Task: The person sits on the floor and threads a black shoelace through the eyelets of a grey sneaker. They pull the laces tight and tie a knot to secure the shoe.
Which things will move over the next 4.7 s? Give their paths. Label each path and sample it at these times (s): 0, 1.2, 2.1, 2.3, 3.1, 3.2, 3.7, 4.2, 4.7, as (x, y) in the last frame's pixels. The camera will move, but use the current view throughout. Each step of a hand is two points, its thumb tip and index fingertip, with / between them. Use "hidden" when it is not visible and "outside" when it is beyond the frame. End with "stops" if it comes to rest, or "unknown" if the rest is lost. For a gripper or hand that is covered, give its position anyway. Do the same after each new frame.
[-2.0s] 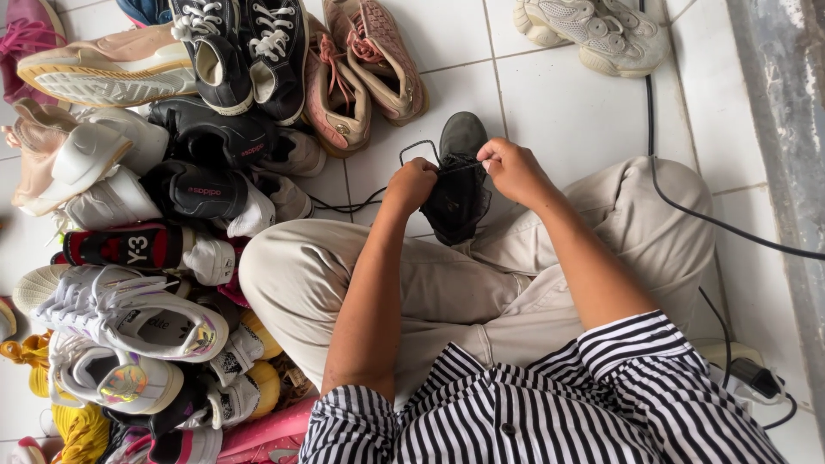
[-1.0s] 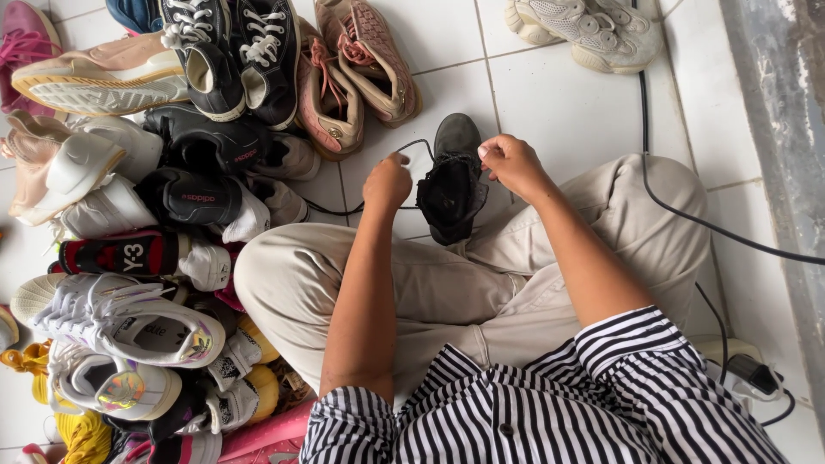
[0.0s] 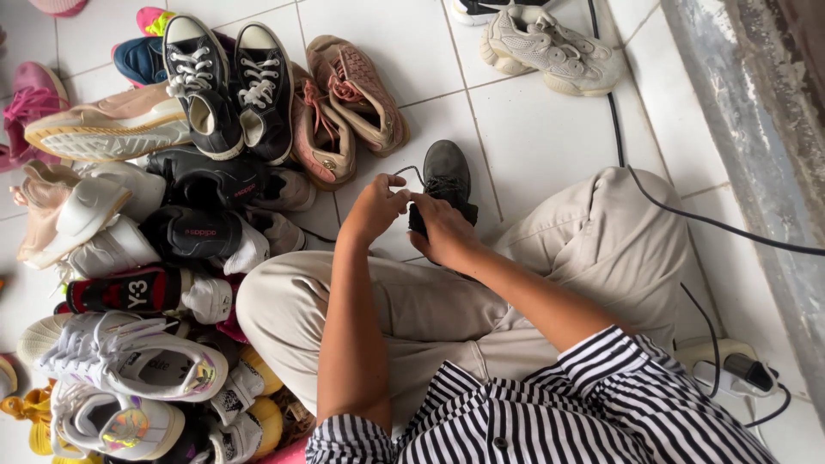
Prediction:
black shoelace: (412, 174) (412, 175) (402, 154) (384, 144) (478, 155) (478, 154) (470, 155) (468, 185) (469, 183)
left hand: (406, 193)/(401, 186) (418, 208)/(416, 220) (362, 105)/(381, 110) (289, 63)/(312, 61) (451, 171)/(463, 162) (439, 172)/(451, 167) (471, 172)/(466, 138) (451, 183)/(449, 181) (460, 181)/(452, 181)
right hand: (413, 233)/(410, 196) (436, 212)/(423, 201) (428, 221)/(429, 227) (437, 222)/(436, 239) (480, 149)/(481, 154) (486, 145)/(485, 147) (469, 154)/(470, 155) (470, 184)/(472, 188) (471, 183)/(475, 189)

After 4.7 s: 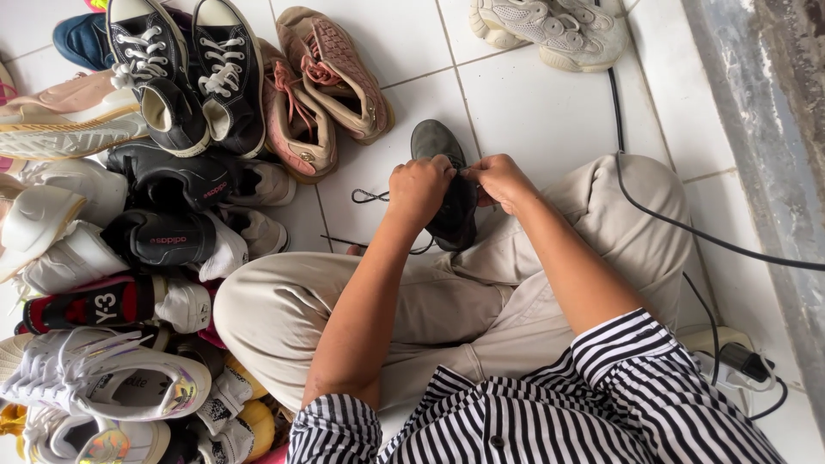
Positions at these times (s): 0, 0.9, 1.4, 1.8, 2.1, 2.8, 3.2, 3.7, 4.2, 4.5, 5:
black shoelace: (459, 171) (462, 171) (461, 171) (464, 169) (466, 171) (465, 172) (465, 173) (465, 175) (491, 156) (492, 175) (481, 182)
left hand: (448, 171)/(441, 171) (454, 171)/(446, 174) (454, 175)/(447, 167) (447, 168)/(446, 173) (451, 165)/(448, 171) (460, 169)/(446, 168) (462, 167)/(447, 170) (454, 177)/(451, 159) (434, 188)/(416, 139) (439, 188)/(407, 136) (419, 196)/(400, 171)
right hand: (461, 172)/(466, 177) (463, 170)/(463, 179) (465, 169)/(466, 178) (465, 169)/(465, 176) (468, 169)/(468, 174) (466, 170)/(466, 177) (466, 169)/(465, 174) (462, 169)/(465, 181) (574, 117)/(554, 121) (558, 117)/(557, 105) (508, 183)/(500, 187)

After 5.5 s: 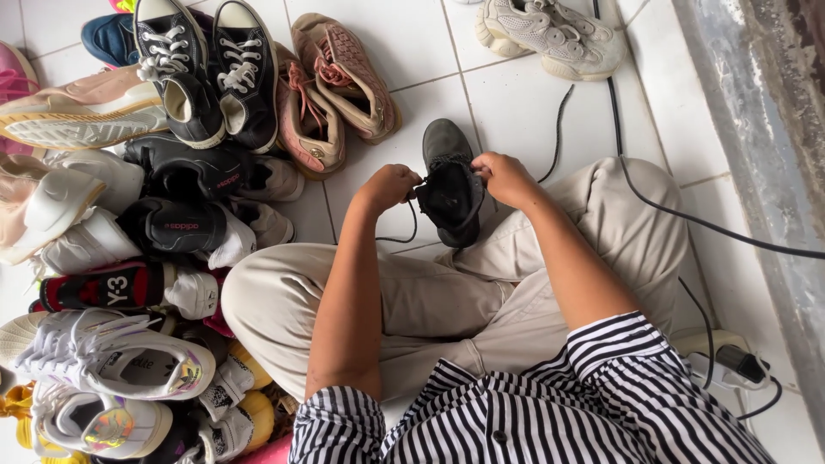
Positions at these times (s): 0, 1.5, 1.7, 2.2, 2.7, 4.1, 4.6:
black shoelace: (451, 165) (465, 167) (473, 152) (480, 144) (452, 142) (428, 177) (435, 181)
left hand: (416, 176)/(418, 184) (334, 170)/(341, 167) (369, 164)/(371, 148) (475, 162)/(484, 167) (383, 131)/(388, 121) (426, 184)/(429, 198) (436, 193)/(431, 192)
right hand: (478, 172)/(472, 168) (513, 132)/(510, 122) (494, 146)/(492, 127) (494, 137)/(499, 121) (507, 140)/(514, 126) (451, 173)/(436, 166) (449, 171)/(447, 169)

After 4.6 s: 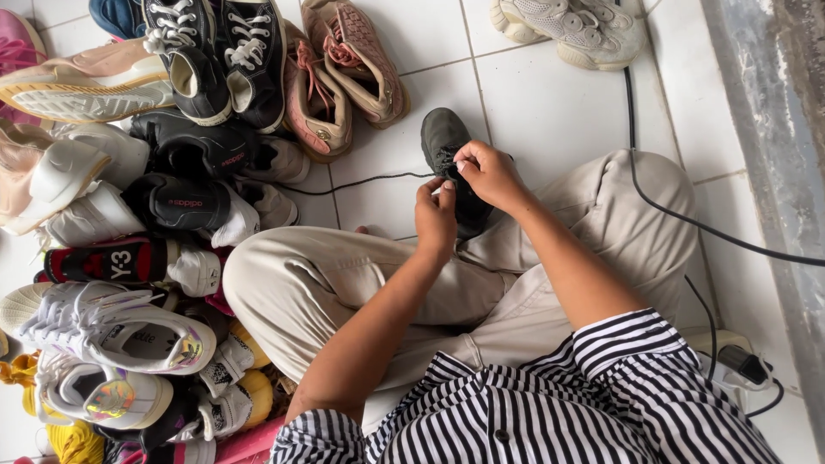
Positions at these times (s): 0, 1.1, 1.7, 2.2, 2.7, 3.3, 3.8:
black shoelace: (445, 171) (460, 175) (463, 174) (454, 176) (421, 174) (381, 191) (434, 171)
left hand: (444, 184)/(440, 182) (467, 188)/(458, 182) (466, 188)/(458, 180) (445, 187)/(449, 176) (400, 174)/(398, 173) (275, 136)/(259, 123) (423, 184)/(419, 193)
right hand: (459, 161)/(457, 159) (484, 157)/(469, 164) (481, 157)/(469, 160) (463, 171)/(455, 172) (468, 175)/(463, 146) (476, 167)/(477, 148) (475, 168)/(469, 154)

